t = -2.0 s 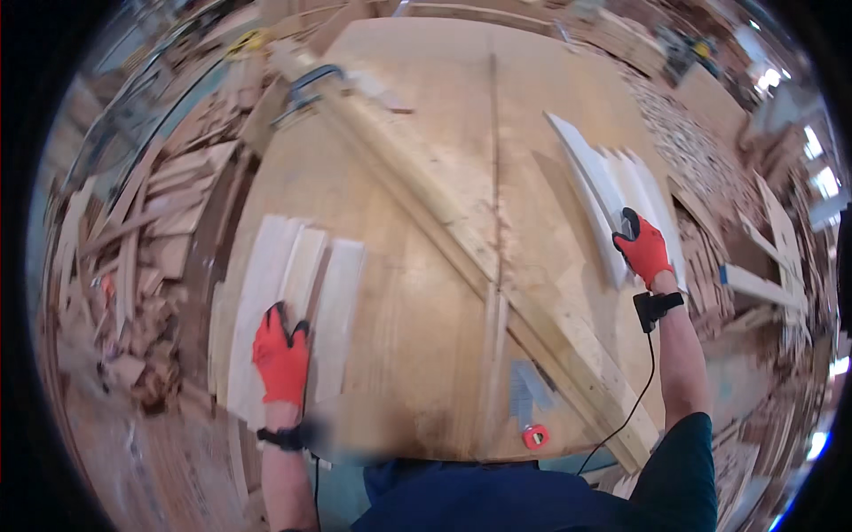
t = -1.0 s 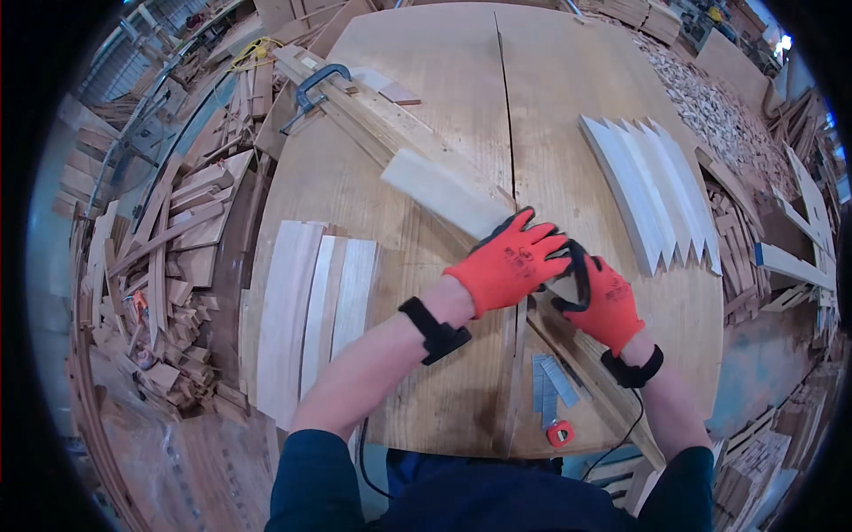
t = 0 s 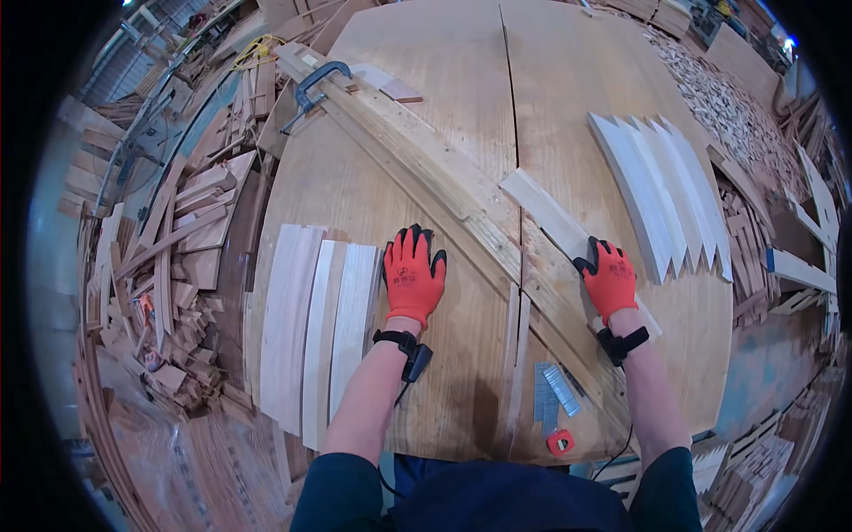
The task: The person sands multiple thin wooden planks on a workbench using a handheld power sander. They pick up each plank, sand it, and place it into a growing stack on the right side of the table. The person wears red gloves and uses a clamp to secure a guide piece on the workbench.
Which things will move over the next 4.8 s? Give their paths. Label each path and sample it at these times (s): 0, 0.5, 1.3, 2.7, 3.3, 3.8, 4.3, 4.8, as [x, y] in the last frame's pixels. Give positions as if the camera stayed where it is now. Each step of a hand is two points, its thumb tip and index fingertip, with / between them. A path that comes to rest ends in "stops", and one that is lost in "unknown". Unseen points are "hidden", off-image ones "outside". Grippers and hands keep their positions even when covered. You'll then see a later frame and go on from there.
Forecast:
pale thin wooden plank: [583, 250] [579, 216] [567, 112] [574, 134] [600, 187] [607, 240] [563, 193] [486, 163]
small triangular wood offcut: hidden hidden hidden [506, 83] [506, 83] [505, 163] hidden hidden
sliding plywood saw table with clamped guide: [485, 213] [483, 185] [494, 89] [486, 96] [486, 186] stops
right hand: [583, 268]/[596, 241] [577, 234]/[589, 211] [575, 122]/[583, 111] [575, 147]/[587, 133] [591, 223]/[603, 197] [622, 327]/[651, 307] [595, 284]/[619, 260] [547, 221]/[552, 201]

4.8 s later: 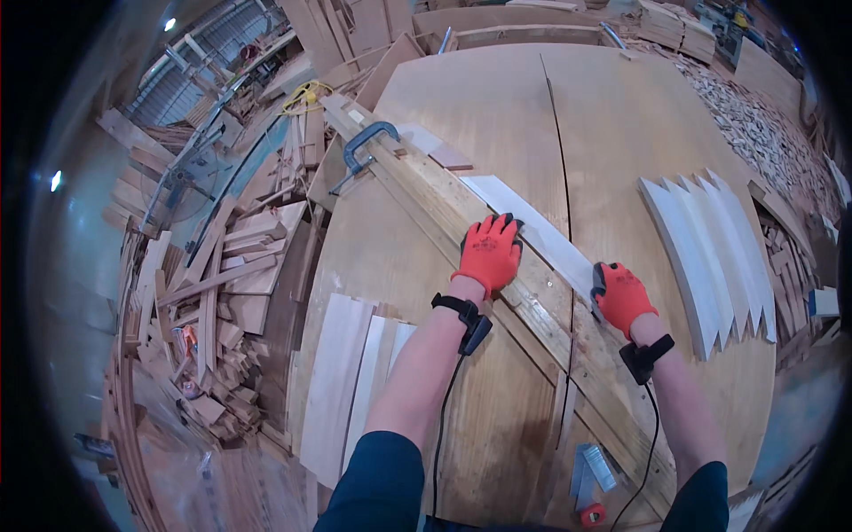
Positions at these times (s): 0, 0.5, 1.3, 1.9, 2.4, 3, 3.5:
pale thin wooden plank: [537, 234] [526, 223] [526, 184] [540, 143] [537, 132] [533, 147] [529, 183]
sliding plywood saw table with clamped guide: [532, 279] [532, 279] [538, 210] [541, 140] [537, 121] [541, 144] [549, 218]
left hand: [516, 246]/[514, 223] [516, 241]/[513, 222] [519, 176]/[512, 164] [528, 117]/[522, 111] [525, 103]/[519, 97] [529, 125]/[521, 117] [526, 178]/[516, 165]
right hand: [596, 293]/[601, 271] [590, 265]/[598, 255] [609, 270]/[618, 263] [611, 186]/[621, 184] [606, 159]/[615, 158] [616, 195]/[625, 191] [612, 234]/[627, 222]

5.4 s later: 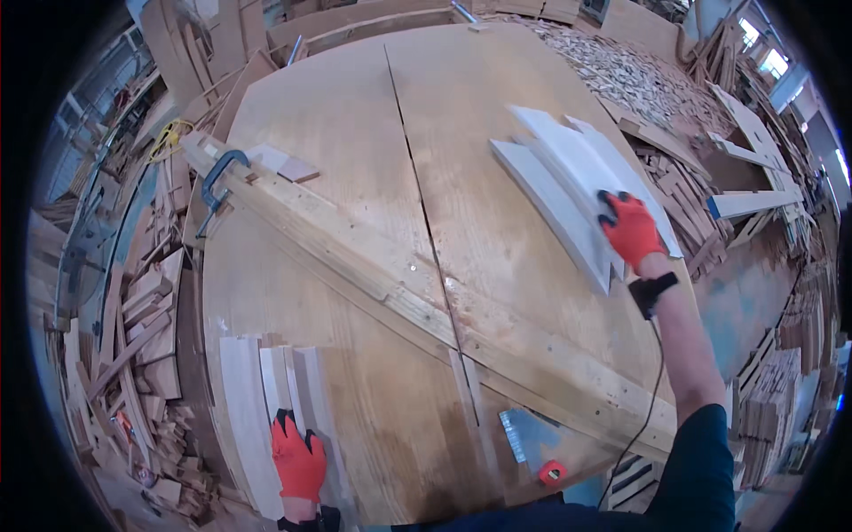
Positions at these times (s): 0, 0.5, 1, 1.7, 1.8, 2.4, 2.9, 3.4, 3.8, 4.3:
pale thin wooden plank: [586, 173] [612, 188] [600, 166] stops
pale thin wooden plank: [311, 419] [325, 373] [440, 296] [500, 230] [493, 229] [490, 237] [495, 247] [497, 254] stops
sliding plywood saw table with clamped guide: [403, 270] [403, 270] [403, 270] [403, 270] [403, 270] [403, 270] [403, 235] [405, 235] stops
left hand: [313, 440]/[285, 412] [336, 397]/[330, 347] [453, 326]/[491, 305] [359, 255]/[338, 233] [366, 259]/[342, 238] [368, 255]/[344, 232] [371, 249]/[345, 229] stops
right hand: [603, 221]/[602, 195] [610, 254]/[611, 229] [514, 305]/[521, 256] [550, 293]/[564, 249] [544, 296]/[550, 251] [499, 258]/[499, 234] [501, 262]/[499, 234] [499, 259]/[498, 236] stops

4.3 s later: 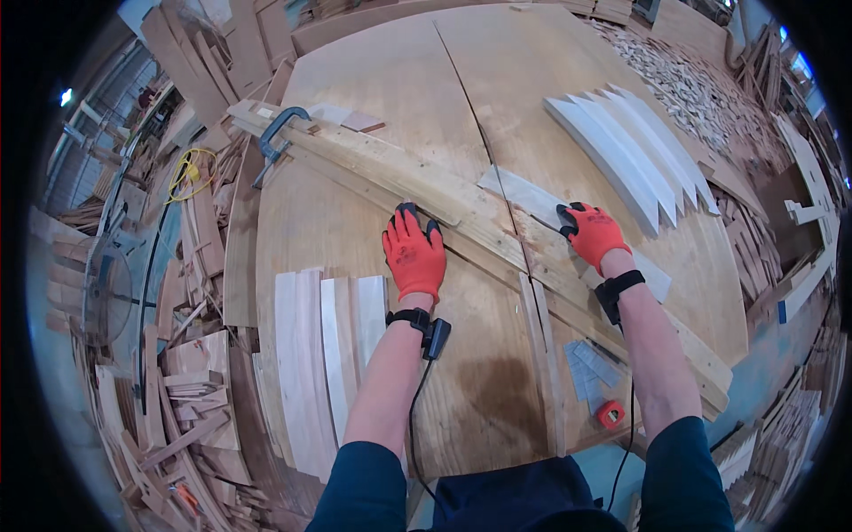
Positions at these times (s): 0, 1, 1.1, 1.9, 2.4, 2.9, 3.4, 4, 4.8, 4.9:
pale thin wooden plank: [578, 227] [593, 211] [593, 213] [592, 211] [478, 167] [448, 159] [451, 157] [449, 163] [448, 158] [454, 158]
small triangular wood offcut: [490, 180] [490, 180] [490, 180] [707, 82] hidden hidden hidden hidden hidden hidden
left hand: [433, 230]/[405, 208] [427, 214]/[395, 192] [438, 202]/[405, 179] [670, 160]/[662, 117] [452, 186]/[446, 167] [448, 178]/[439, 165] [439, 176]/[429, 165] [442, 176]/[433, 163] [444, 169]/[436, 153] [446, 168]/[438, 152]
right hand: [570, 235]/[568, 214] [600, 259]/[606, 224] [612, 268]/[620, 231] [657, 292]/[663, 254] [570, 228]/[562, 197] [547, 207]/[535, 185] [542, 217]/[543, 195] [533, 251]/[538, 232] stops

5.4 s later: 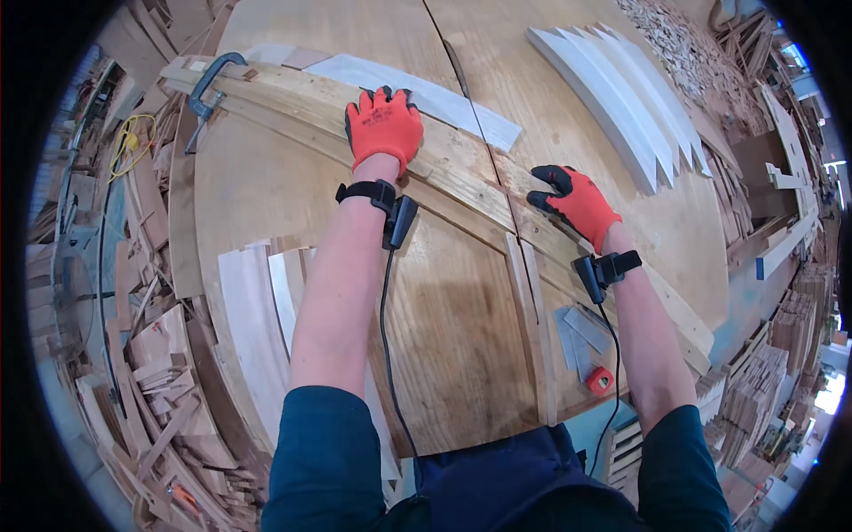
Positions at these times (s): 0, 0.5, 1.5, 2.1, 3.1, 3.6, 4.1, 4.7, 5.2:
pale thin wooden plank: [417, 93] [405, 126] [408, 127] [451, 125] [625, 117] stops
narrow pale wooden plank: [282, 319] [282, 319] [282, 319] [302, 407] [636, 49] [621, 150] [629, 150] [593, 158] [582, 177]
left hand: [411, 108]/[397, 92] [407, 118]/[390, 110] [359, 310]/[287, 275] [333, 413]/[270, 392] [570, 159]/[572, 119] [582, 182]/[580, 143] [414, 204]/[374, 183] [413, 194]/[374, 178] [416, 193]/[380, 174]
right hand: [534, 197]/[536, 176] [544, 197]/[541, 175] [482, 119]/[484, 90] [532, 141]/[524, 110] [660, 134]/[642, 122] [697, 228]/[686, 213] [609, 195]/[606, 160] [561, 189]/[559, 155] [554, 195]/[555, 165]

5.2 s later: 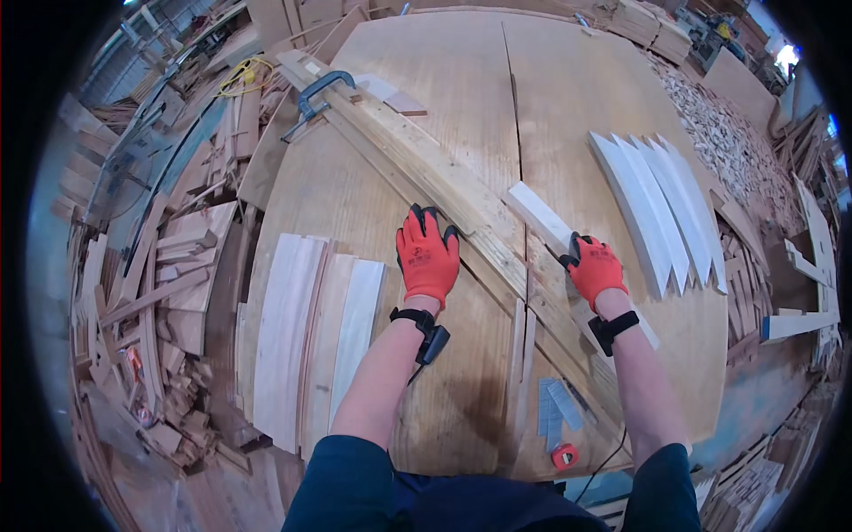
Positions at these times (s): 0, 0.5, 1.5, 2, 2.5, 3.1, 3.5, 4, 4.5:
narrow pale wooden plank: [586, 259] [580, 250] [581, 251] [589, 260] [650, 261] [683, 252] [682, 247] [551, 151] [526, 139]
small triangular wood offcut: hidden hidden [521, 195] [521, 195] [521, 195] [583, 185] hidden hidden hidden
sliding plywood saw table with clamped guide: [489, 219] [496, 217] [495, 217] [485, 222] [541, 204] stops
left hand: [449, 234]/[427, 211] [460, 228]/[437, 206] [461, 227]/[439, 204] [448, 240]/[425, 215] [475, 218]/[444, 187] [611, 201]/[597, 193] [728, 170]/[724, 122] [513, 179]/[510, 149] [511, 169]/[506, 150]
right hand: [568, 267]/[578, 241] [570, 255]/[582, 233] [570, 253]/[584, 229] [566, 258]/[580, 239] [617, 282]/[626, 252] [701, 352]/[713, 334] [698, 338]/[713, 316] [620, 247]/[622, 216] [604, 216]/[600, 200]

